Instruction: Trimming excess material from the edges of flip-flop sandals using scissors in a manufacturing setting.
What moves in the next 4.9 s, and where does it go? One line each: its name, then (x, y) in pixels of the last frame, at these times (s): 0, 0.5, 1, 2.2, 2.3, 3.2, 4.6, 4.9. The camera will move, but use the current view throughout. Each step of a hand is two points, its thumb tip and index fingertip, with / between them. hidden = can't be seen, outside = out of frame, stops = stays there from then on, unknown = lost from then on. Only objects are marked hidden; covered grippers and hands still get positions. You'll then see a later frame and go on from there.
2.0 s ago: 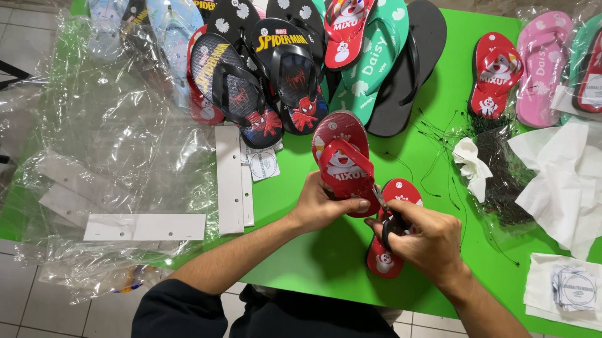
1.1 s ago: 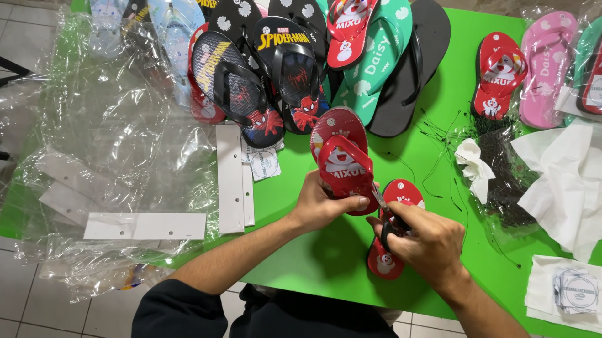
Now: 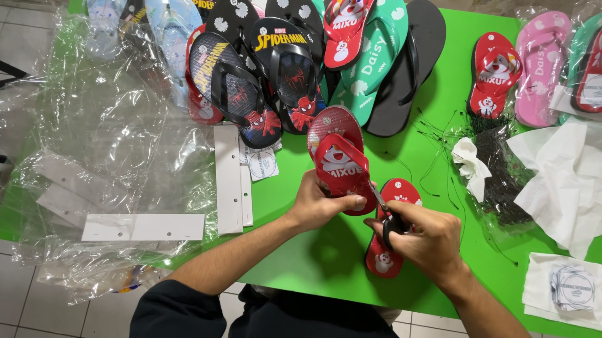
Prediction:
right hand: (371, 222)/(388, 208) (379, 216)/(385, 208) (380, 217)/(388, 207) (380, 217)/(389, 208) (379, 217)/(390, 208) (388, 211)/(388, 208) (371, 225)/(388, 210) (377, 221)/(387, 206)

